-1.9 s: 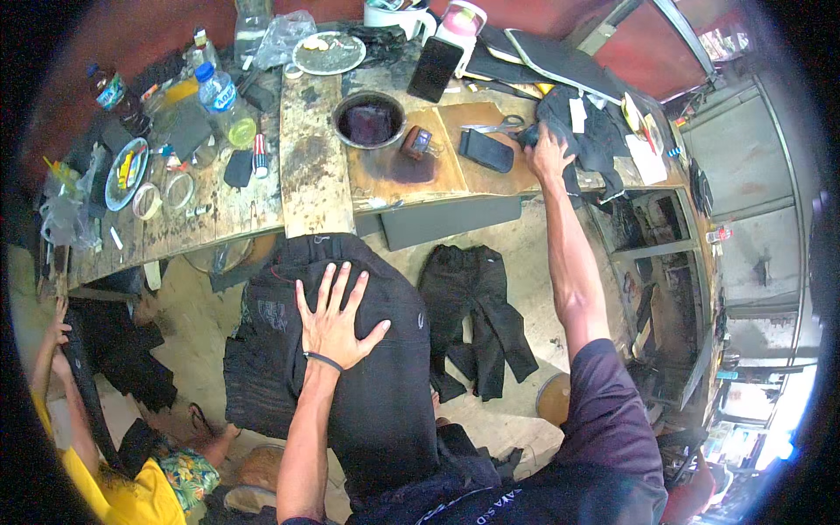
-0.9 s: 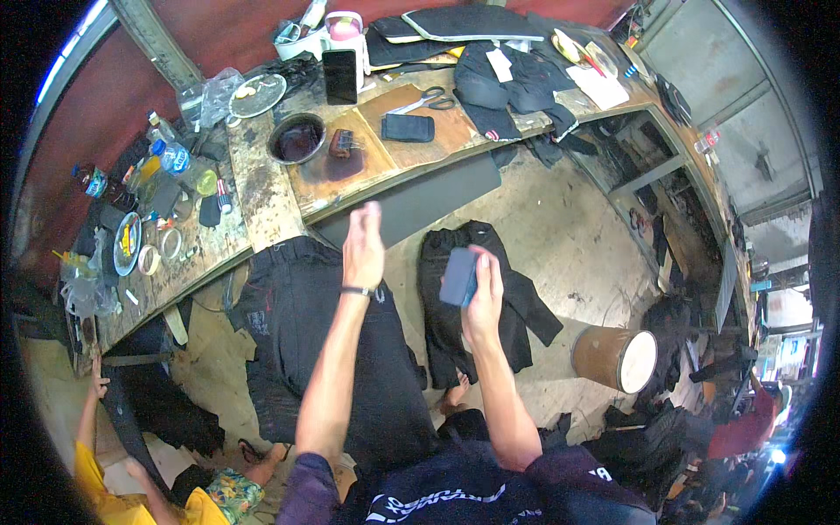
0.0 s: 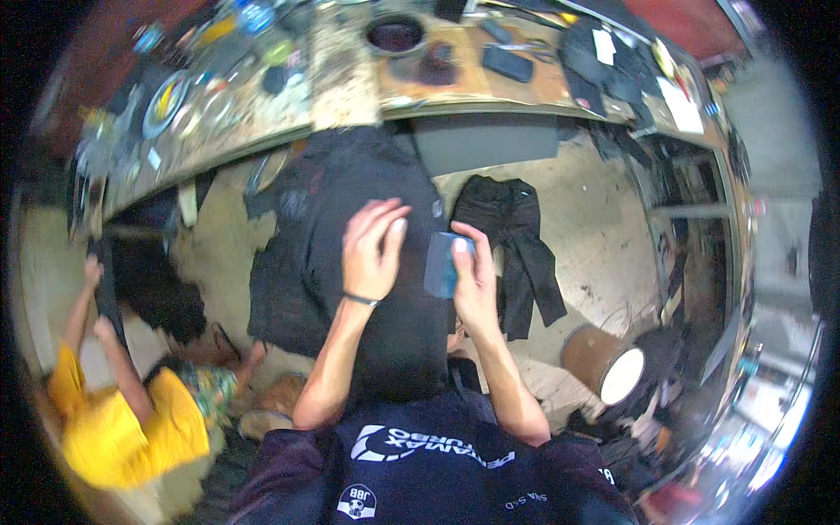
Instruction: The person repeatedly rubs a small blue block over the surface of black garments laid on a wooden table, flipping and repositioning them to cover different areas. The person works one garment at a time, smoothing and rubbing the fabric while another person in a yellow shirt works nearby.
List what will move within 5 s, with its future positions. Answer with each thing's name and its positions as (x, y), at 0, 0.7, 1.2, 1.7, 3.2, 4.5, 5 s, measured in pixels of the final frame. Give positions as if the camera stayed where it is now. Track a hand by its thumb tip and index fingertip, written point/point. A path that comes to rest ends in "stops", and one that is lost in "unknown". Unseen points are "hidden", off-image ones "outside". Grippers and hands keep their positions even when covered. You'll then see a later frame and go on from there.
small blue block: (444, 265) (451, 229) (409, 235) (369, 250) (369, 350) (374, 302) (390, 320)
black pants with white logo: (374, 256) (369, 278) (367, 254) (359, 251) (369, 249) (367, 240) (369, 240)
left hand: (410, 234)/(405, 216) (331, 260)/(318, 235) (396, 185)/(376, 144) (409, 187)/(379, 158) (411, 170)/(374, 148) (403, 169)/(371, 110) (401, 162)/(364, 105)
right hand: (460, 232)/(451, 221) (436, 220)/(453, 202) (430, 195)/(389, 202) (355, 259)/(360, 217) (366, 346)/(362, 306) (372, 328)/(368, 304) (385, 316)/(384, 292)

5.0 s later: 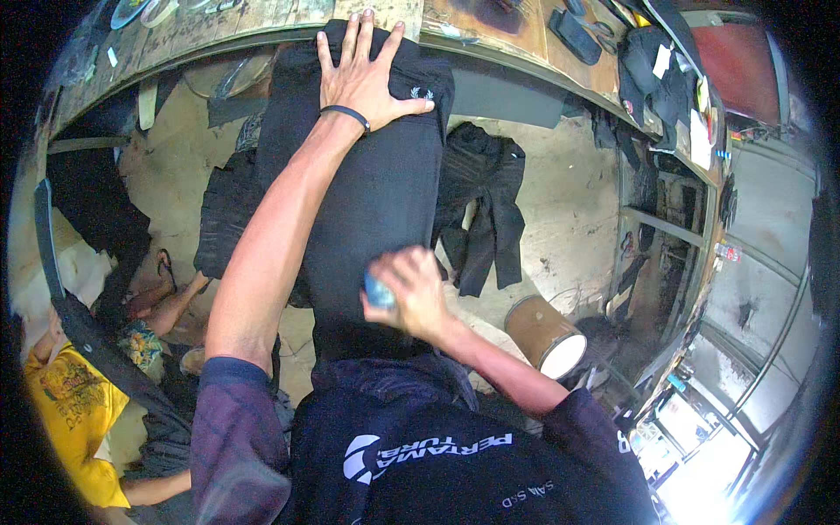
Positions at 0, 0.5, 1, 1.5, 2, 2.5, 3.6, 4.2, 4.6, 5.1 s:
small blue block: (378, 290) (350, 207) (426, 261) (352, 314) (351, 306) (370, 266) (434, 176) (468, 194) (412, 176) (414, 208)
black pants with white logo: (370, 190) (361, 210) (359, 228) (368, 197) (371, 192) (372, 188) (358, 263) (361, 278) (361, 244) (363, 250)
left hand: (425, 100)/(402, 20) (430, 99)/(396, 27) (429, 173)/(409, 91) (440, 88)/(400, 37) (438, 77)/(392, 35) (438, 77)/(391, 34) (344, 378)/(333, 369) (329, 207)/(268, 175) (321, 194)/(294, 166) (354, 197)/(316, 166)
right hand: (371, 283)/(377, 256) (342, 241)/(354, 211) (409, 263)/(432, 240) (339, 317)/(346, 286) (346, 319)/(345, 289) (358, 309)/(366, 287) (394, 187)/(442, 157) (412, 192)/(486, 157) (386, 167)/(438, 134) (389, 213)/(435, 188)

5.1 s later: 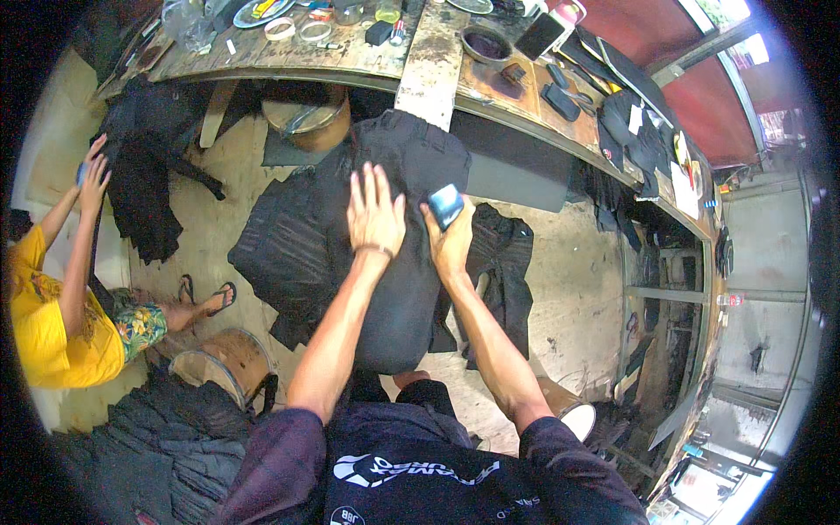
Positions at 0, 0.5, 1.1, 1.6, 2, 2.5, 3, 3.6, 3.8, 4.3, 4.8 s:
small blue block: (445, 205) (302, 245) (429, 122) (442, 116) (421, 166) (426, 174) (426, 174) (419, 164) (448, 156) (446, 172) (458, 169)
black pants with white logo: (398, 243) (378, 271) (394, 232) (401, 215) (409, 200) (412, 187) (405, 198) (399, 223) (401, 214) (404, 227) (402, 214)
left hand: (398, 198)/(375, 167) (307, 273)/(306, 270) (380, 134)/(355, 133) (329, 305)/(326, 300) (398, 134)/(370, 115) (394, 139)/(375, 121) (395, 138)/(377, 122) (345, 358)/(337, 332) (296, 253)/(295, 247) (430, 155)/(407, 135) (417, 106)/(396, 91)
right hand: (423, 214)/(460, 198) (317, 268)/(326, 226) (412, 148)/(448, 124) (424, 127)/(461, 108) (423, 189)/(435, 142) (552, 61)/(545, 35) (448, 151)/(461, 115) (407, 175)/(422, 139) (429, 166)/(464, 143) (432, 180)/(465, 157) (446, 169)/(482, 155)

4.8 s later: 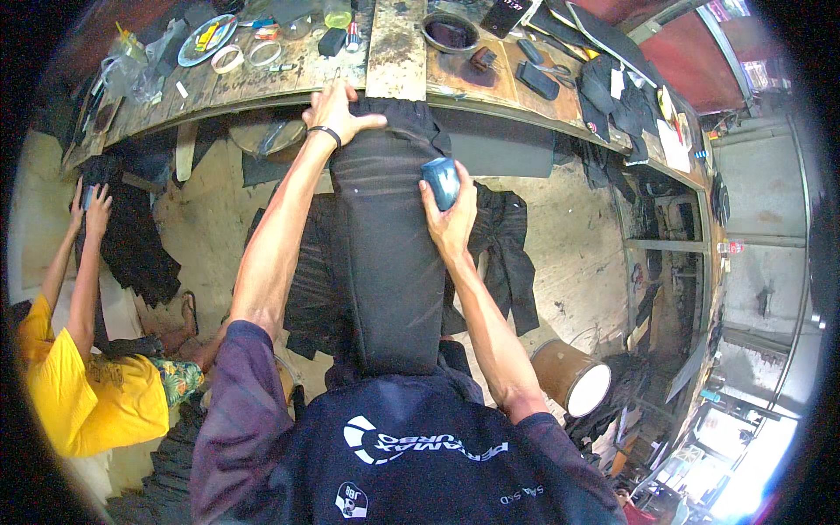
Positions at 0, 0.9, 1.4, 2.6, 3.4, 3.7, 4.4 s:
small blue block: (440, 182) (368, 182) (371, 196) (394, 196) (381, 209) (376, 261) (384, 359)
black pants with white logo: (391, 236) (389, 228) (393, 228) (396, 222) (398, 218) (399, 219) (393, 238)
left hand: (385, 120)/(360, 105) (414, 126)/(353, 112) (412, 125)/(353, 112) (392, 119)/(367, 116) (409, 119)/(356, 100) (403, 109)/(354, 95) (401, 146)/(400, 110)
right hand: (427, 182)/(462, 161) (365, 225)/(367, 188) (372, 276)/(370, 244) (390, 254)/(391, 215) (383, 254)/(383, 218) (377, 279)/(375, 245) (377, 351)/(374, 317)

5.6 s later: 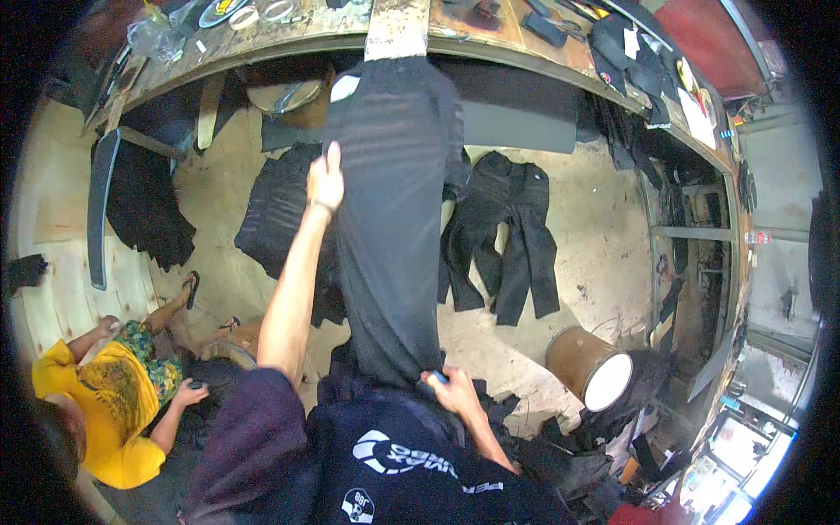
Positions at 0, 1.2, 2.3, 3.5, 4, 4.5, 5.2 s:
small blue block: (437, 379) (427, 126) (556, 240) (450, 307) (474, 258) (454, 166) (464, 220)
black pants with white logo: (391, 210) (359, 189) (504, 235) (512, 201) stops
black pants with faded streaks: hidden hidden hidden (399, 311) (393, 211) (398, 153) (397, 174)
left hand: (338, 139)/(336, 152) (341, 96)/(334, 106) (539, 173)/(531, 140) (379, 290)/(351, 280) (429, 244)/(410, 177) (395, 124)/(353, 85) (398, 114)/(393, 92)
right hand: (419, 375)/(433, 373) (427, 98)/(427, 100) (581, 224)/(582, 232) (442, 306)/(452, 288) (450, 213)/(481, 179) (426, 134)/(446, 93) (438, 194)/(464, 142)

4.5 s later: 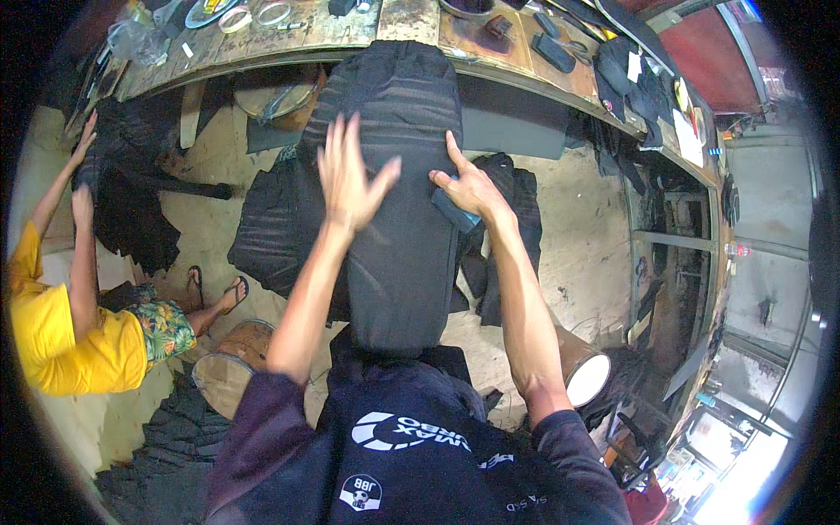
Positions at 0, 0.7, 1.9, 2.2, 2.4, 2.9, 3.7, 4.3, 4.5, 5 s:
small blue block: (454, 210) (462, 264) (474, 187) (475, 184) (475, 144) (371, 149) (384, 317) (389, 158) (385, 154) (393, 217)
black pants with faded streaks: (398, 197) (397, 219) (393, 212) (395, 203) (396, 190) (392, 176) (402, 177) (400, 182) stops
left hand: (396, 166)/(352, 122) (400, 156)/(394, 130) (354, 339)/(343, 301) (424, 131)/(415, 72) (437, 105)/(423, 42) (453, 95)/(428, 63) (456, 93)/(422, 63) (435, 89)/(416, 52) (441, 87)/(417, 58) (439, 88)/(413, 59)
right hand: (427, 177)/(449, 129) (437, 239)/(465, 186) (443, 158)/(460, 152) (445, 150)/(459, 156) (445, 134)/(467, 138) (366, 181)/(368, 138) (392, 311)/(372, 281) (381, 191)/(382, 148) (383, 189)/(382, 148) (393, 236)/(391, 193)

